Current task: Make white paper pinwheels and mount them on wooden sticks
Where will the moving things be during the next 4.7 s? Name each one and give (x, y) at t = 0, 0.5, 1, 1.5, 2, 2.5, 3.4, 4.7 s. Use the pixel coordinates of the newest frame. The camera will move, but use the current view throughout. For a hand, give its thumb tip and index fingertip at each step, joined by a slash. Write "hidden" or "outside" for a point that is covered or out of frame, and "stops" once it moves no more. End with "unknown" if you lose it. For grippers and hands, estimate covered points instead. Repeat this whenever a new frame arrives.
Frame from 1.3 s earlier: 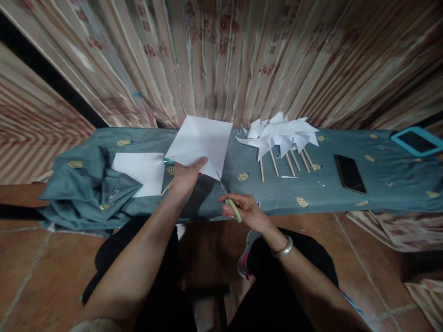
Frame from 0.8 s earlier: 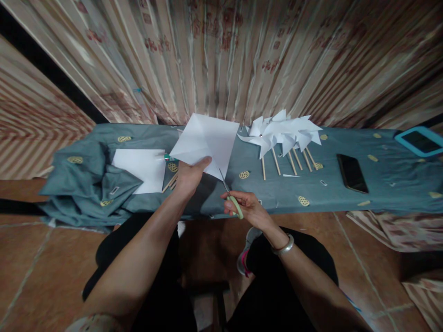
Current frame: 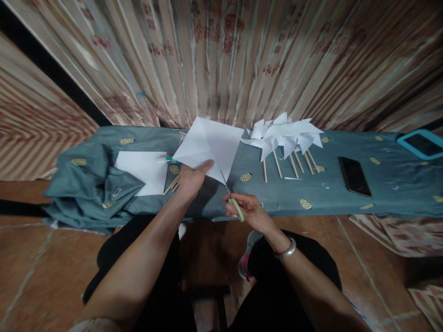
creased white paper square: (210, 147) (212, 149) (213, 152) (217, 155) (218, 157) (220, 158) (221, 160) (231, 183)
green-handled scissors: (230, 196) (231, 195) (230, 195) (231, 195) (232, 195) (232, 194) (232, 194) (263, 177)
left hand: (213, 161)/(199, 147) (215, 163)/(202, 149) (216, 164)/(205, 151) (218, 167)/(207, 154) (220, 169)/(212, 158) (220, 170)/(215, 164) (222, 172)/(217, 167) (218, 184)/(216, 185)
right hand: (224, 208)/(221, 203) (224, 207)/(221, 202) (223, 208)/(221, 199) (222, 208)/(222, 199) (222, 207)/(223, 202) (223, 205)/(223, 201) (222, 203)/(223, 202) (250, 180)/(253, 183)

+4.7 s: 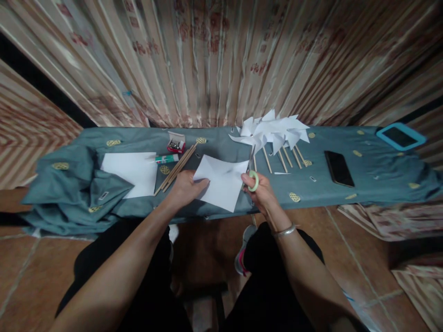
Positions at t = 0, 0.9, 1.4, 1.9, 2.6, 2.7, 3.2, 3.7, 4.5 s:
creased white paper square: (221, 181) (219, 163) (191, 141) (199, 145) (200, 146) (199, 145) (203, 146) (205, 149) (208, 151)
green-handled scissors: (251, 173) (250, 171) (224, 199) (222, 197) (222, 196) (221, 196) stops
left hand: (209, 182)/(207, 183) (210, 163)/(208, 160) (182, 147)/(177, 142) (191, 150)/(185, 143) (192, 151)/(186, 144) (192, 150)/(186, 144) (193, 152)/(188, 147) (195, 154)/(190, 147) (198, 156)/(194, 149)
right hand: (239, 176)/(242, 180) (234, 170)/(237, 168) (220, 208)/(213, 203) (216, 208)/(210, 204) (215, 207)/(211, 204) (214, 208)/(212, 203) (213, 208)/(211, 201) (212, 206)/(213, 198) (213, 203)/(214, 200)

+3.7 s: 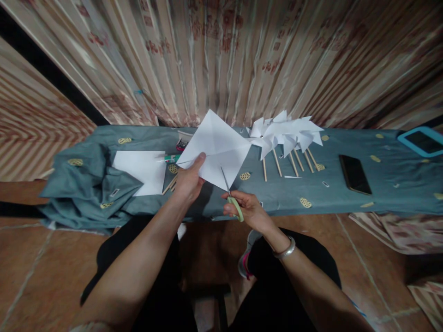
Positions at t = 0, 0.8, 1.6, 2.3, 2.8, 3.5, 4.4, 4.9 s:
creased white paper square: (215, 149) (219, 152) (219, 154) (220, 155) (204, 146) (231, 188) (220, 161) (202, 150)
green-handled scissors: (230, 196) (232, 194) (232, 193) (231, 194) (243, 203) (266, 182) (250, 173) (224, 206)
left hand: (206, 154)/(200, 147) (208, 156)/(204, 149) (211, 157)/(205, 151) (212, 158)/(206, 151) (196, 151)/(191, 144) (224, 179)/(219, 175) (226, 170)/(219, 165) (208, 157)/(201, 151)
right hand: (221, 208)/(221, 200) (222, 205)/(222, 202) (223, 203)/(221, 201) (221, 204)/(221, 202) (239, 215)/(235, 212) (251, 192)/(253, 181) (235, 176)/(239, 172) (216, 212)/(214, 214)

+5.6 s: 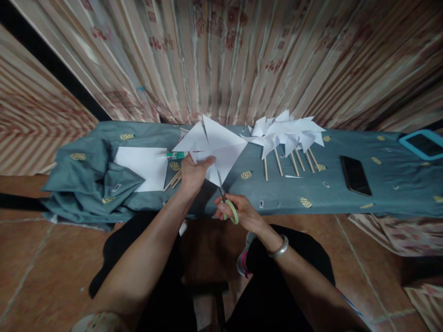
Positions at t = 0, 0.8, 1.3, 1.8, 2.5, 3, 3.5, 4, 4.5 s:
creased white paper square: (210, 149) (208, 149) (209, 150) (211, 149) (214, 150) (214, 151) (215, 152) (217, 154) (218, 154)
left hand: (215, 157)/(209, 153) (214, 156)/(207, 149) (215, 157)/(207, 148) (212, 158)/(207, 155) (216, 163)/(210, 152) (218, 164)/(212, 157) (220, 166)/(214, 156) (220, 167)/(215, 162) (220, 169)/(215, 163)
right hand: (217, 204)/(215, 209) (214, 206)/(215, 208) (214, 205)/(215, 206) (214, 204)/(216, 204) (215, 202)/(217, 202) (216, 200)/(219, 200) stops

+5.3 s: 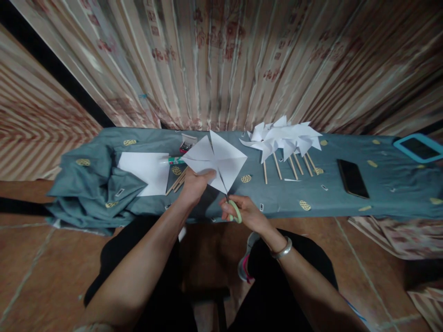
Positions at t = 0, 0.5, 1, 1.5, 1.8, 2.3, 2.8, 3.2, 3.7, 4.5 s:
creased white paper square: (215, 160) (221, 172) (235, 194) (237, 170) (224, 172) (207, 159) (198, 153) (204, 155) (206, 156) (208, 158)
green-handled scissors: (229, 200) (285, 186) (264, 185) (270, 178) (257, 178) (246, 183) (236, 203) (235, 201) stops
left hand: (217, 172)/(212, 167) (220, 181)/(216, 174) (228, 204)/(227, 197) (229, 191)/(228, 189) (227, 181)/(223, 179) (204, 166)/(199, 160) (195, 161)/(192, 154) (200, 164)/(200, 157) (200, 165)/(201, 159) (203, 166)/(203, 159)
right hand: (220, 207)/(220, 210) (272, 190)/(268, 187) (249, 195)/(252, 188) (251, 179)/(256, 178) (240, 179)/(244, 176) (236, 182)/(233, 186) (230, 212)/(227, 214) (229, 208)/(227, 213) (228, 210)/(226, 212) (226, 211)/(226, 210)

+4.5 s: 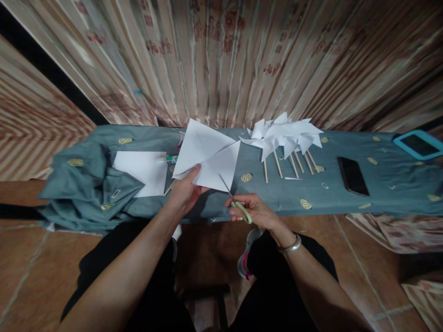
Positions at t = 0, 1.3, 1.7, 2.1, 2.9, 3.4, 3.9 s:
creased white paper square: (207, 157) (215, 162) (215, 162) (215, 163) (216, 164) (215, 163) (209, 162)
green-handled scissors: (234, 200) (234, 200) (234, 200) (234, 200) (235, 200) (234, 199) (239, 209)
left hand: (202, 166)/(202, 159) (208, 171)/(209, 164) (208, 172)/(208, 164) (208, 172)/(209, 164) (209, 173)/(209, 165) (208, 172)/(208, 165) (206, 170)/(206, 161)
right hand: (227, 212)/(227, 210) (227, 214)/(225, 206) (226, 213)/(224, 206) (227, 212)/(225, 207) (226, 211)/(225, 205) (225, 210)/(223, 202) (229, 224)/(231, 212)

